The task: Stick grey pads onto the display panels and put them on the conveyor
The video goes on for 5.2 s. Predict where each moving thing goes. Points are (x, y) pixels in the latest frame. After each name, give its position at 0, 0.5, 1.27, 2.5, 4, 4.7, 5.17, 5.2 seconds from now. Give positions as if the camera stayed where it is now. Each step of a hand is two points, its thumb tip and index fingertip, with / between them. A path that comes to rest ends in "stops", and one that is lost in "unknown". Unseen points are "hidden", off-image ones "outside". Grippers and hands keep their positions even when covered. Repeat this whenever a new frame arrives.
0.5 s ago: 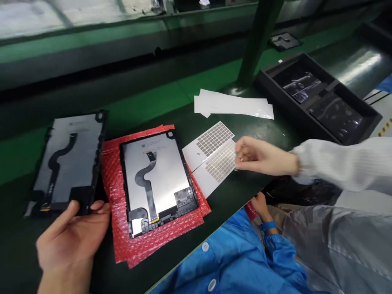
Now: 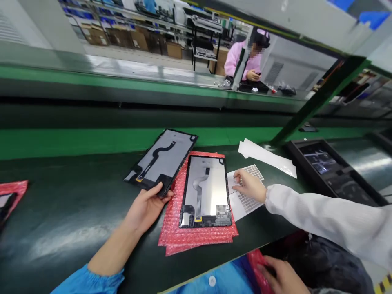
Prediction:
black tweezers: hidden (248, 218) (233, 150) (258, 210) (247, 178) (239, 178) (243, 185) (243, 185)
display panel with flex cable: (162, 161) (159, 161) (145, 160) (204, 198) stops
red bubble wrap bag: (260, 271) (236, 242) (201, 201) stops
left hand: (166, 185)/(163, 180) (162, 183)/(159, 183) (151, 183)/(150, 185) (196, 233)/(202, 237) (180, 198)/(184, 176) (216, 198)/(219, 190) (222, 190)/(223, 185) (221, 188)/(223, 184)
right hand: (230, 181)/(233, 180) (218, 211)/(223, 214) (218, 148)/(221, 145) (248, 205)/(238, 204) (239, 179)/(238, 183) (233, 174)/(233, 180) (235, 184)/(235, 185) (235, 184)/(235, 185)

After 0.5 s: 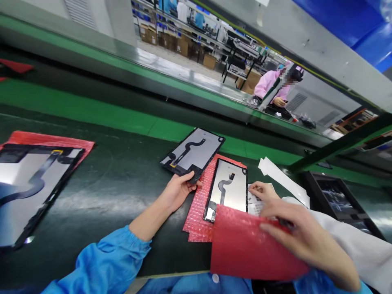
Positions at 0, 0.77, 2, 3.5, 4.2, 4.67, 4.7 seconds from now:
black tweezers: (283, 221) (262, 162) (275, 223) (267, 191) (260, 189) (263, 196) (263, 196)
display panel with flex cable: (193, 154) (186, 149) (227, 198) stops
red bubble wrap bag: (254, 245) (221, 199) stops
left hand: (197, 173)/(194, 172) (196, 170)/(190, 171) (226, 224)/(228, 230) (207, 191)/(215, 172) (243, 200)/(245, 193) (246, 195)/(246, 191) (245, 193)/(246, 190)
right hand: (255, 208)/(256, 213) (250, 156)/(251, 155) (267, 215)/(256, 213) (260, 190)/(257, 194) (256, 184)/(253, 190) (256, 194)/(254, 195) (256, 194)/(254, 194)

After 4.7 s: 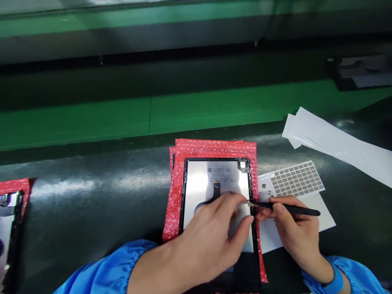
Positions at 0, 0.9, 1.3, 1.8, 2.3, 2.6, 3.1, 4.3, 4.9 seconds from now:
black tweezers: (286, 208) (284, 209) (285, 204) (283, 200) (284, 200) (285, 200) (285, 201) (321, 199) (305, 189)
left hand: (246, 219)/(249, 207) (239, 213)/(242, 222) (241, 212)/(243, 216) (248, 235)/(252, 210) (252, 235)/(253, 209) (251, 234)/(252, 206) (252, 234)/(252, 205) (251, 232)/(250, 195) (250, 238)/(256, 212)
right hand: (271, 205)/(269, 201) (273, 209)/(268, 204) (277, 202)/(272, 200) (271, 198)/(267, 197) (271, 198)/(268, 197) (272, 198)/(268, 196) (272, 199)/(269, 196) (317, 194)/(306, 191) (292, 189)/(287, 187)

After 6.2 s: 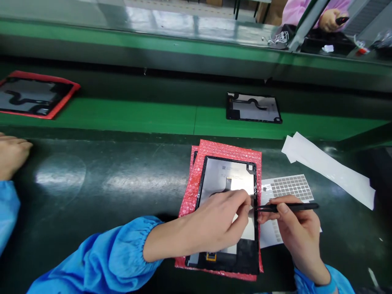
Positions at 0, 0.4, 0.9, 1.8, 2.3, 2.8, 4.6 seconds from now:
black tweezers: (287, 207) (281, 206) (281, 206) (233, 191) (232, 191) (232, 191) hidden
small grey pad: (252, 210) (248, 215) (235, 207) (201, 195) (203, 196) (203, 196) hidden
left hand: (247, 209)/(247, 218) (241, 216)/(240, 223) (228, 193)/(229, 193) (197, 218)/(198, 196) (198, 217)/(197, 195) (197, 217)/(200, 200) (187, 208)/(184, 219)
right hand: (278, 203)/(271, 204) (270, 205)/(265, 207) (272, 202)/(269, 207) (218, 190)/(220, 195) (216, 192)/(217, 193) (215, 192)/(216, 194) unknown

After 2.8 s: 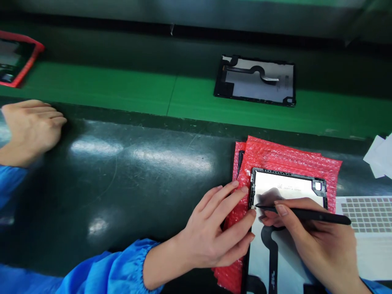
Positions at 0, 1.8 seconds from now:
left hand: (248, 235)/(253, 216) (235, 222)/(230, 233)

